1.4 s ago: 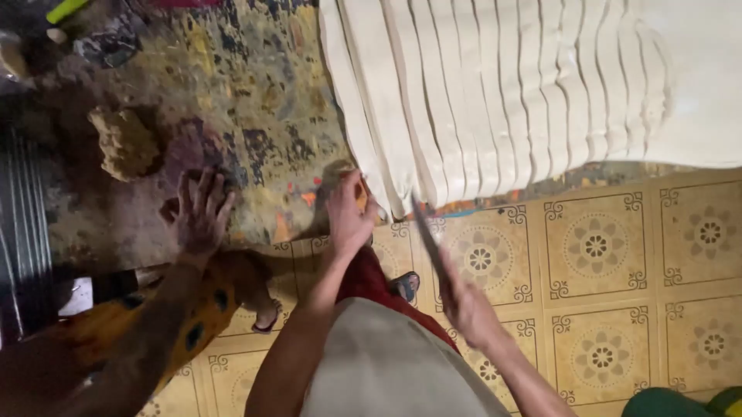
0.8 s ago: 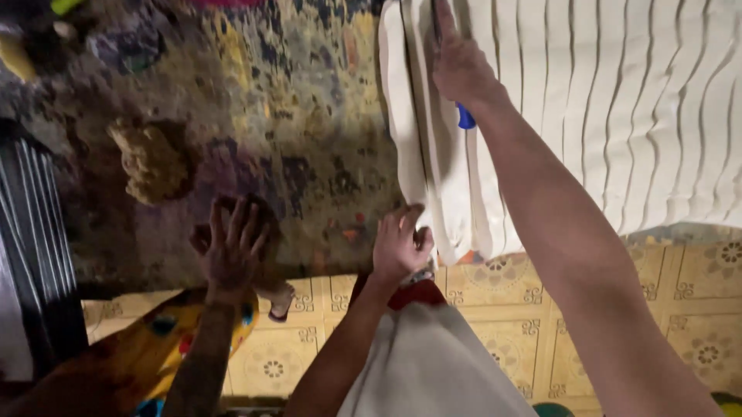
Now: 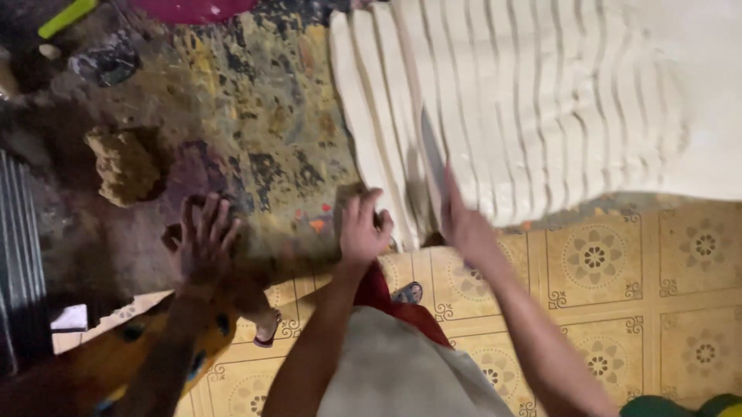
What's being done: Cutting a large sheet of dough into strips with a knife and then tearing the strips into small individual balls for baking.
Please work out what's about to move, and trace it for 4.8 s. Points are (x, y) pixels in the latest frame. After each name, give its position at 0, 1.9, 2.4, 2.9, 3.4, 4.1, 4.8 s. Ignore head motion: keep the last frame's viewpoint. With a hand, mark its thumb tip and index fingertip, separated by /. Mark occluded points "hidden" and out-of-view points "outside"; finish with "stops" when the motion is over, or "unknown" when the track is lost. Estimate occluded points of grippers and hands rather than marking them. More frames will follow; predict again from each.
blue-handled knife: (442, 180) (537, 150) stops
long dough strip: (358, 122) (353, 145) (362, 187) (426, 131) (421, 135) (435, 120) (443, 111)
left hand: (387, 213)/(381, 193) (258, 153)/(229, 144) (288, 199)/(260, 196) (307, 244)/(281, 224) (306, 268)/(267, 250) (310, 263)/(327, 273) (327, 244)/(320, 242)
right hand: (439, 216)/(438, 169) (343, 186)/(369, 158) (384, 186)/(376, 175) (381, 201)/(373, 188) (324, 248)/(307, 221) (349, 284)/(341, 269) (330, 274)/(308, 254)

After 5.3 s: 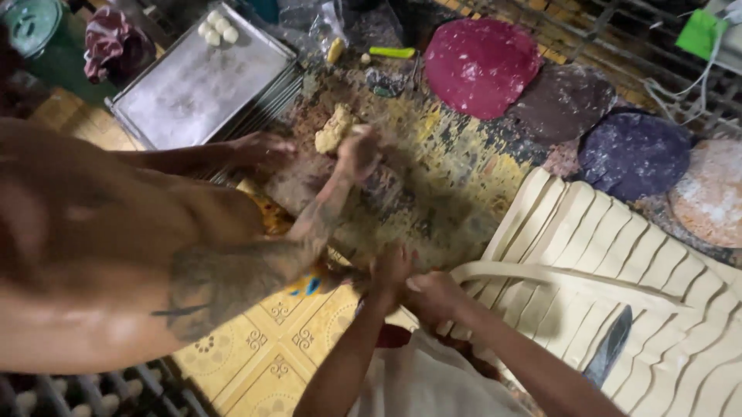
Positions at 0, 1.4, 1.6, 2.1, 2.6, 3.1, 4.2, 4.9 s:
long dough strip: (545, 275) (552, 274) (554, 276) stops
left hand: (402, 241)/(399, 249) (415, 256)/(409, 275) (412, 250)/(407, 267) (421, 262)/(420, 269) (406, 220)/(396, 214) (430, 256)/(421, 277) (416, 222)/(396, 200) (412, 229)/(403, 238)
right hand: (406, 295)/(414, 288) (423, 284)/(415, 270) (422, 285)/(426, 287) (432, 284)/(420, 256) (425, 270)/(418, 262) (426, 286)/(429, 283) (436, 276)/(432, 264) (419, 294)/(417, 294)

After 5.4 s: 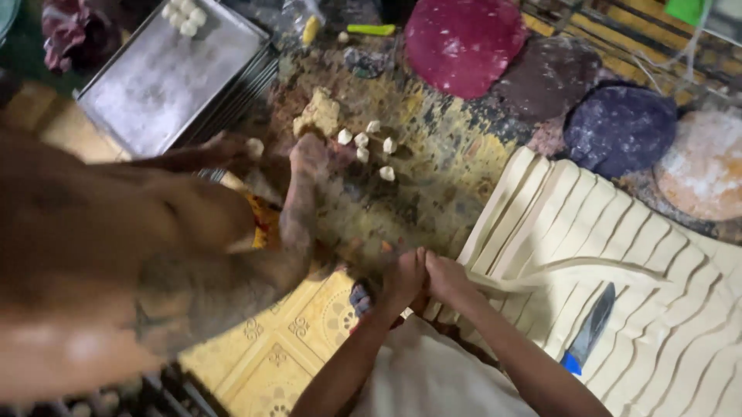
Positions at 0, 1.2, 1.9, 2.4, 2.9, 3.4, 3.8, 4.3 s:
long dough strip: (545, 272) (539, 283) (540, 282) (540, 281) (543, 291) (525, 283) (520, 284) (517, 281)
left hand: (423, 250)/(418, 272) (400, 240)/(385, 221) (386, 219)/(372, 207) (410, 244)/(407, 266) (425, 273)/(423, 273) (386, 218)/(377, 220) (415, 256)/(411, 267) (397, 226)/(378, 207)
right hand: (432, 282)/(427, 270) (407, 261)/(413, 267) (404, 276)/(401, 271) (413, 285)/(425, 275) (419, 289)/(414, 263) (375, 293)/(383, 281) (424, 283)/(417, 260) (404, 253)/(403, 259)

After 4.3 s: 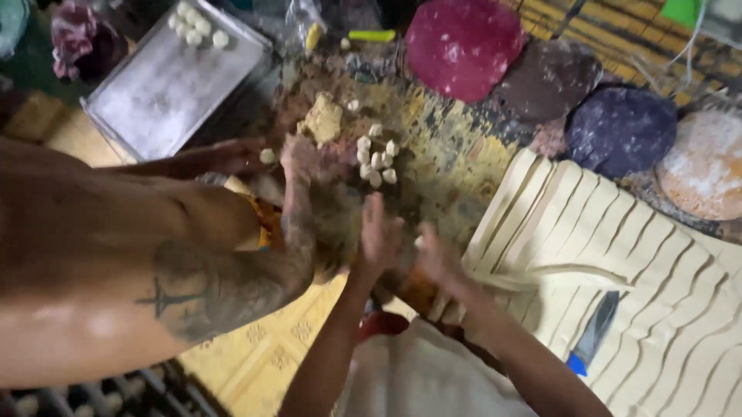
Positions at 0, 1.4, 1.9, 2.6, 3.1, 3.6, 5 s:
long dough strip: (522, 280) (519, 284) (506, 291) (500, 285) (499, 287) (495, 286) (469, 275)
left hand: (402, 225)/(383, 207) (397, 224)/(392, 241) (421, 258)/(417, 266) (423, 262)/(424, 273) (413, 259)/(394, 238) (404, 241)/(400, 257) (404, 251)/(398, 267)
right hand: (409, 252)/(408, 258) (408, 281)/(410, 284) (432, 288)/(425, 272) (422, 285)/(424, 266) (417, 240)/(408, 248) (419, 285)/(420, 284) (415, 283)/(412, 280)

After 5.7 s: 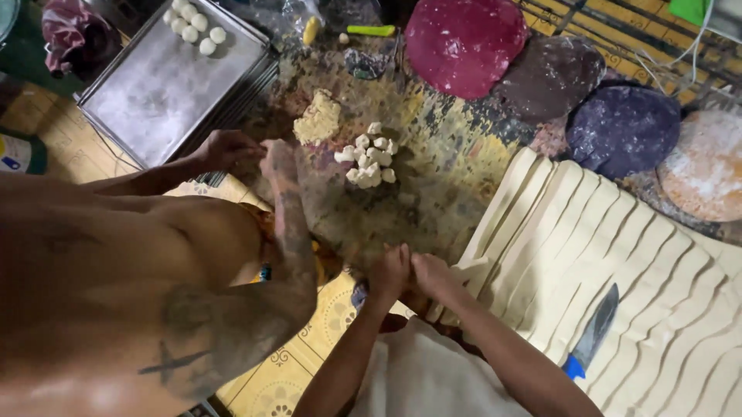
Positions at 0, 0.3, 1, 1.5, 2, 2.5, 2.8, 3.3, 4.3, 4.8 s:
long dough strip: (461, 276) (456, 277) (444, 265) (451, 275) (429, 252) (408, 273) (420, 245) (413, 268) (385, 284) (415, 260)
left hand: (410, 247)/(404, 267) (389, 220)/(380, 219) (395, 222)/(387, 231) (407, 246)/(401, 263) (405, 249)/(394, 233) (398, 249)/(396, 264) (397, 244)/(387, 231) (402, 244)/(398, 262) (388, 227)/(382, 229) (409, 240)/(408, 261)
right hand: (415, 279)/(415, 274) (408, 263)/(409, 257) (409, 272)/(413, 267) (408, 272)/(410, 267) (417, 254)/(414, 238) (404, 287)/(407, 281) (398, 245)/(405, 241) (412, 276)/(419, 281) (400, 279)/(400, 277) (417, 280)/(412, 263)

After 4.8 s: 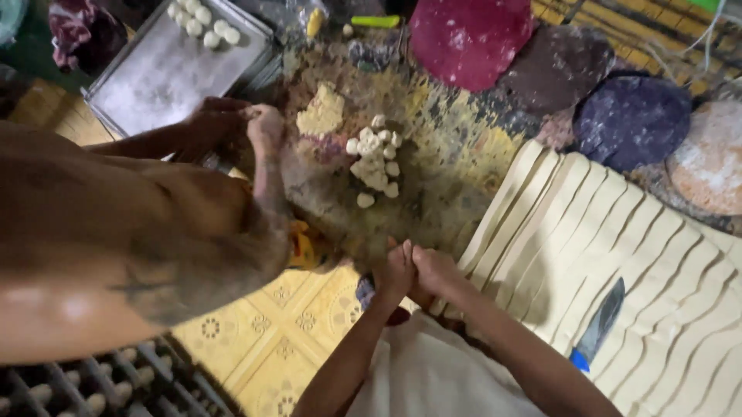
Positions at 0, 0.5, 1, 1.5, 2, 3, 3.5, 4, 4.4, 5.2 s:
long dough strip: (415, 257) (418, 239) (422, 269) (440, 268) hidden hidden hidden hidden hidden hidden
long dough strip: (490, 215) (490, 215) (490, 215) (490, 215) (490, 215) (491, 229) (418, 246) (450, 280) (485, 268) (492, 271)
pile of small dough pieces: (376, 156) (376, 156) (376, 156) (376, 156) (376, 155) (368, 142) stops
left hand: (409, 237)/(409, 259) (395, 230)/(379, 213) (417, 255)/(413, 273) (405, 264)/(391, 244) (362, 173)/(343, 179) (549, 168)/(539, 150) (369, 245)/(363, 227) (385, 274)/(381, 266) (395, 264)/(396, 278) (414, 270)/(411, 261)
right hand: (418, 277)/(413, 261) (398, 248)/(401, 238) (425, 281)/(429, 286) (428, 269)/(433, 261) (387, 165)/(396, 155) (465, 282)/(469, 272) (471, 252)/(497, 240) (486, 301)/(478, 294) (405, 303)/(409, 277) (401, 293)/(410, 271)

